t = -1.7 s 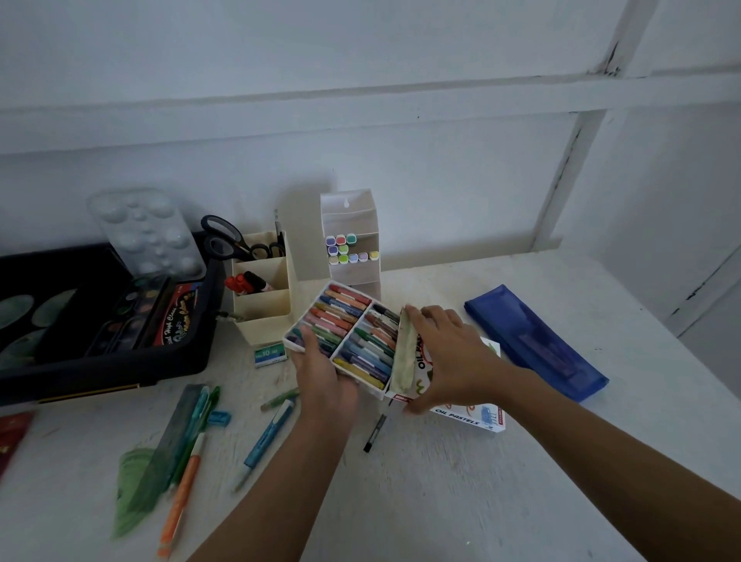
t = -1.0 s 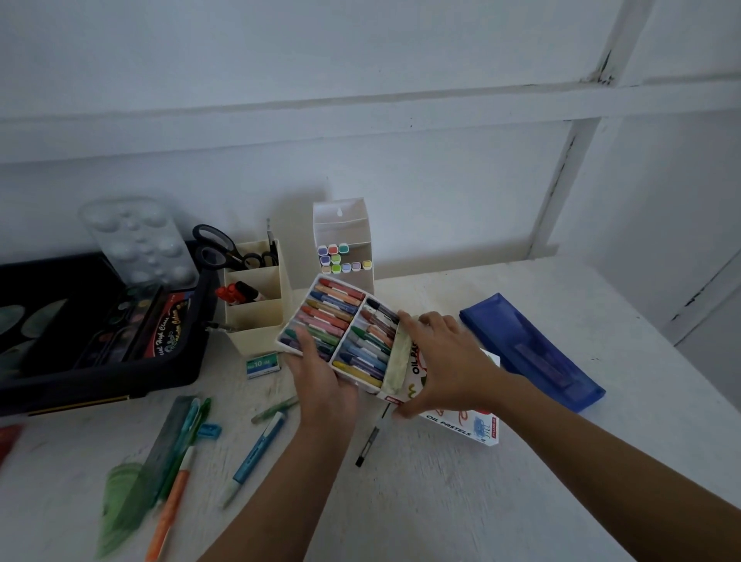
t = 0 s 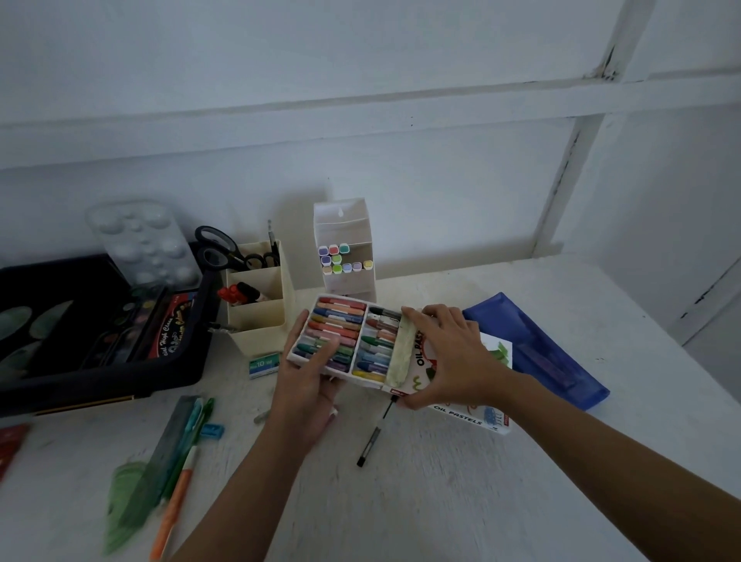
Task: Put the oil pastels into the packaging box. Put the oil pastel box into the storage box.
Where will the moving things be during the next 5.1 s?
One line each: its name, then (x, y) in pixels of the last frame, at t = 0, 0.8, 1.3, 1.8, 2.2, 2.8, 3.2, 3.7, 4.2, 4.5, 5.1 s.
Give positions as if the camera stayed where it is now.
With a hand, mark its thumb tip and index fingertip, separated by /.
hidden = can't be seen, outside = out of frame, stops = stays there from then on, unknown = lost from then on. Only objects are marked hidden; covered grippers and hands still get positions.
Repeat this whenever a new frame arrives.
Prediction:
white tray of oil pastels: (348, 340) (359, 368) hidden hidden hidden hidden hidden hidden hidden hidden hidden
white and red oil pastel box: (449, 373) (417, 380) (404, 379) (410, 370) (412, 356) (417, 357) (412, 357) (409, 354) (408, 351) (392, 351) (210, 392)
left hand: (338, 343)/(315, 312) (348, 351)/(362, 340) (380, 362)/(371, 334) (357, 324)/(369, 324) (380, 315)/(383, 301) (384, 315)/(387, 320) (384, 314)/(373, 297) (373, 312)/(375, 297) (372, 322)/(374, 312) (348, 306)/(350, 302) (152, 336)/(158, 335)
right hand: (397, 397)/(403, 307) (374, 415)/(373, 315) (362, 402)/(384, 303) (408, 321)/(414, 290) (427, 296)/(442, 289) (429, 325)/(432, 310) (424, 319)/(424, 313) (427, 306)/(440, 283) (428, 301)/(429, 293) (411, 287)/(413, 284) (233, 322)/(237, 316)

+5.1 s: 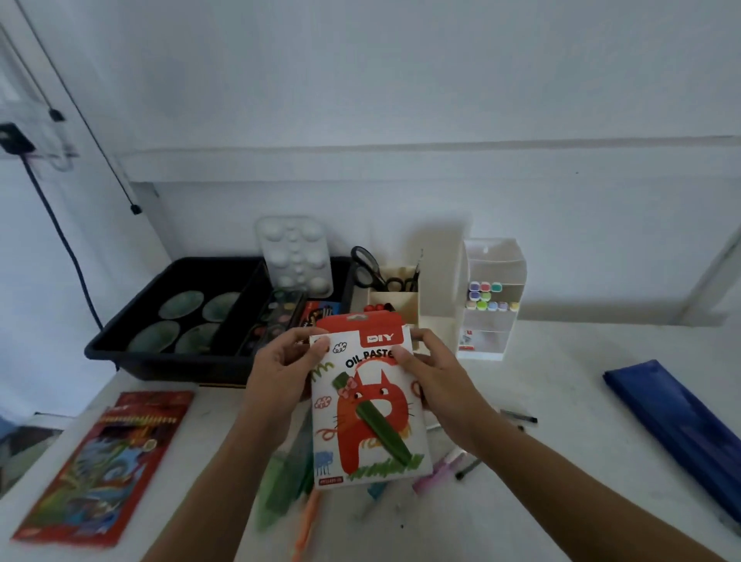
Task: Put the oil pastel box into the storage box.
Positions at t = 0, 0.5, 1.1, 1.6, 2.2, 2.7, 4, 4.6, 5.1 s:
white and red oil pastel box: (367, 403) (264, 362) (293, 312) (296, 327) (288, 326) (271, 299) (333, 303) (321, 302) (317, 303)
clear case of paint pots: (273, 321) (273, 321) (273, 321) (273, 321) (273, 321) (273, 321) (273, 321) (254, 327) (246, 322)
left hand: (324, 341)/(327, 340) (232, 305)/(233, 309) (279, 269)/(278, 272) (281, 288)/(286, 294) (281, 293)/(285, 291) (245, 261)/(254, 259) (303, 306)/(298, 281) (304, 304)/(294, 291) (305, 289)/(299, 276)
right hand: (396, 342)/(396, 336) (282, 324)/(296, 303) (287, 299)/(305, 279) (279, 328)/(287, 318) (283, 315)/(289, 303) (278, 277)/(301, 261) (351, 279)/(371, 253) (339, 276)/(357, 251) (336, 276)/(350, 252)

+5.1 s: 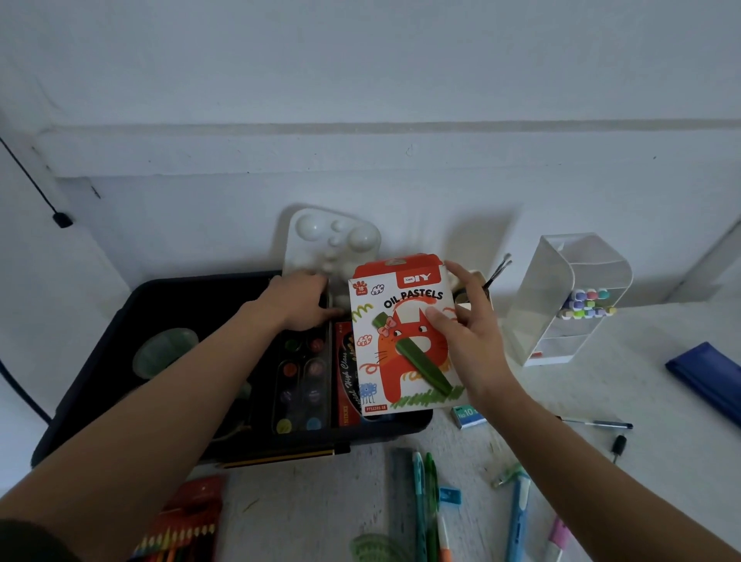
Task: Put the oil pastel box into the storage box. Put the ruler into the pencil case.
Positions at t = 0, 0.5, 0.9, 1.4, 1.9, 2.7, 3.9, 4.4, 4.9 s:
white and red oil pastel box: (405, 337) (392, 331) (347, 335) (319, 364) (325, 374) (340, 373) stops
clear case of paint pots: (302, 373) (286, 356) (216, 338) (190, 340) (206, 339) (274, 338) (270, 340) (286, 352) (289, 377)
blue and red watercolour box: (346, 377) (346, 377) (346, 377) (346, 377) (346, 377) (354, 375) (316, 334) (334, 331) (329, 352)
left hand: (346, 310)/(329, 291) (329, 260)/(296, 290) (257, 191)/(238, 235) (254, 184)/(234, 220) (275, 191)/(230, 230) (326, 238)/(290, 262) (328, 252)/(296, 276) (345, 274)/(311, 299) (329, 337)/(316, 328)
right hand: (428, 300)/(445, 267) (413, 300)/(427, 262) (363, 305)/(373, 270) (327, 348)/(338, 320) (332, 361)/(347, 361) (352, 352)/(350, 346) (367, 301)/(372, 303) (381, 291)/(368, 278) (364, 315)/(357, 306)

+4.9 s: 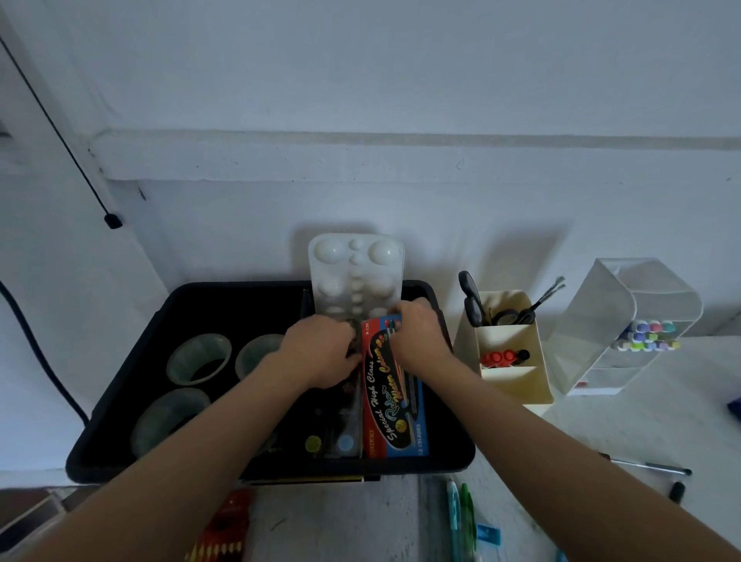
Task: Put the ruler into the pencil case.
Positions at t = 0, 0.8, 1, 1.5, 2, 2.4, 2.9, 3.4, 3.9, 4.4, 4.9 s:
clear case of paint pots: (331, 400) (332, 387) (333, 387) (332, 386) (331, 386) (332, 388) (331, 385) (329, 390) (330, 387) (330, 385) (327, 367)
blue and red watercolour box: (393, 388) (386, 408) (382, 413) (379, 405) (376, 427) (390, 484) outside (401, 464) (413, 368) (384, 387) (376, 392)
left hand: (363, 352)/(348, 341) (371, 381)/(354, 353) (370, 382)/(352, 353) (366, 383)/(356, 350) (364, 380)/(355, 356) (361, 369)/(355, 365) (361, 385)/(349, 371) (348, 343)/(335, 343) (357, 374)/(348, 335) (351, 362)/(353, 310) (366, 306)/(351, 285)
right hand: (400, 331)/(392, 321) (367, 347)/(382, 332) (370, 372)/(379, 342) (369, 368)/(379, 348) (369, 378)/(374, 354) (382, 362)/(381, 361) (390, 381)/(391, 373) (387, 379)/(393, 338) (423, 346)/(425, 294) (410, 367)/(401, 329) (382, 357)/(385, 329)

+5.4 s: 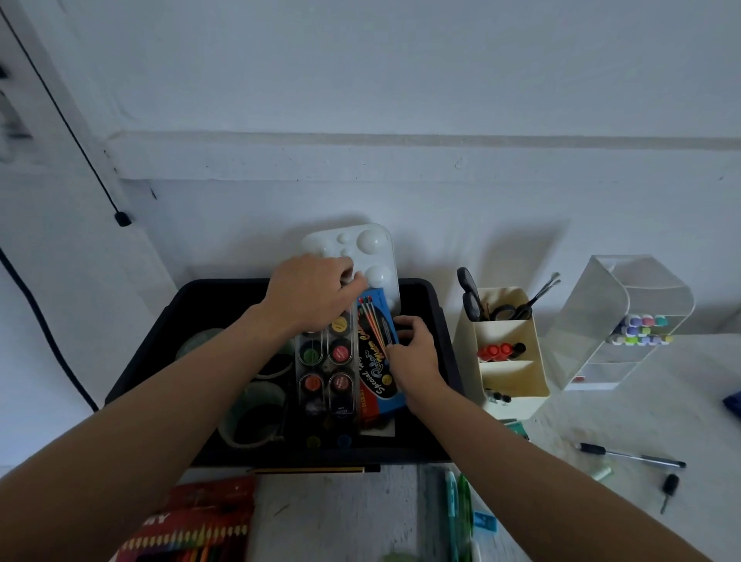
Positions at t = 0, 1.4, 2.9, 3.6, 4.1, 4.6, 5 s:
clear case of paint pots: (326, 362) (330, 385) (326, 379) stops
blue and red watercolour box: (377, 357) hidden hidden hidden hidden (360, 400) (360, 400)
red colour pencil box: (191, 526) (191, 526) outside outside outside outside outside
left hand: (359, 269)/(332, 287) (358, 317)/(339, 326) outside (173, 550)/(173, 502) (287, 514)/(287, 464) outside/(289, 527) outside/(280, 534)
right hand: (386, 348)/(392, 320) (360, 383)/(363, 373) outside/(212, 530) (273, 518)/(279, 487) (349, 498)/(352, 460) outside/(334, 521) outside/(334, 539)

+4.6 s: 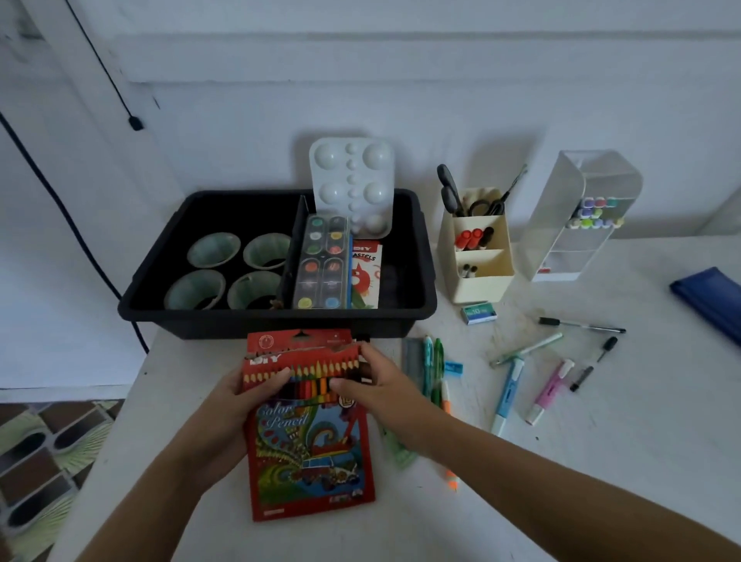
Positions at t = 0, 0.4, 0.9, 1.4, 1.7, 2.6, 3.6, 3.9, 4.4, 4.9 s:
clear case of paint pots: (323, 263) (323, 263) (323, 263) (323, 263) (323, 263) (323, 263) (322, 271) (323, 270) (317, 244) (323, 252)
red colour pencil box: (308, 424) (301, 420) (298, 417) (287, 409) (310, 382) (414, 239) (391, 262) (392, 262) (387, 260) (405, 249)
left hand: (288, 375)/(296, 359) (285, 379)/(289, 361) (276, 385)/(284, 364) (261, 379)/(277, 362) (298, 331)/(301, 321) (364, 250)/(352, 216) (358, 238)/(345, 228) (365, 241)/(350, 225) (355, 204)/(344, 185) (368, 215)/(351, 204)
right hand: (329, 378)/(331, 353) (334, 377)/(330, 355) (341, 369)/(329, 358) (316, 382)/(308, 368) (339, 343)/(333, 329) (421, 203)/(432, 188) (399, 221)/(409, 211) (399, 222)/(407, 213) (391, 219)/(400, 208) (407, 212)/(411, 197)

